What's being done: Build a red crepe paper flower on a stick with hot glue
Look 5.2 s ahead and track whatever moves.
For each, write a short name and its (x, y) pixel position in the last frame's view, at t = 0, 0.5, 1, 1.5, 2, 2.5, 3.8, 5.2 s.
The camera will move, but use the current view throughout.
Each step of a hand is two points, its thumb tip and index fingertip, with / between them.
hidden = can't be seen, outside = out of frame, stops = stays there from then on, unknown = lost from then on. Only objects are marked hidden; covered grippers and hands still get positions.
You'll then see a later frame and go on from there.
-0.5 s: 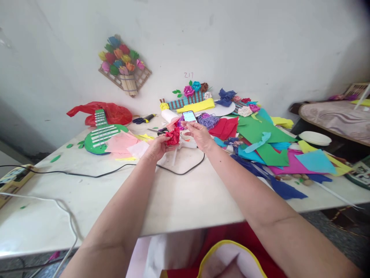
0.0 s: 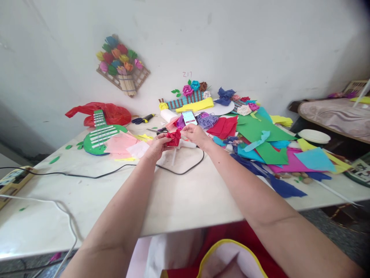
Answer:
right hand: (179, 132)/(183, 132) (184, 135)/(184, 138) (182, 137)/(181, 139) (183, 135)/(180, 137) (187, 129)/(189, 132) (180, 134)/(184, 137) (181, 133)/(184, 133) (181, 131)/(186, 134)

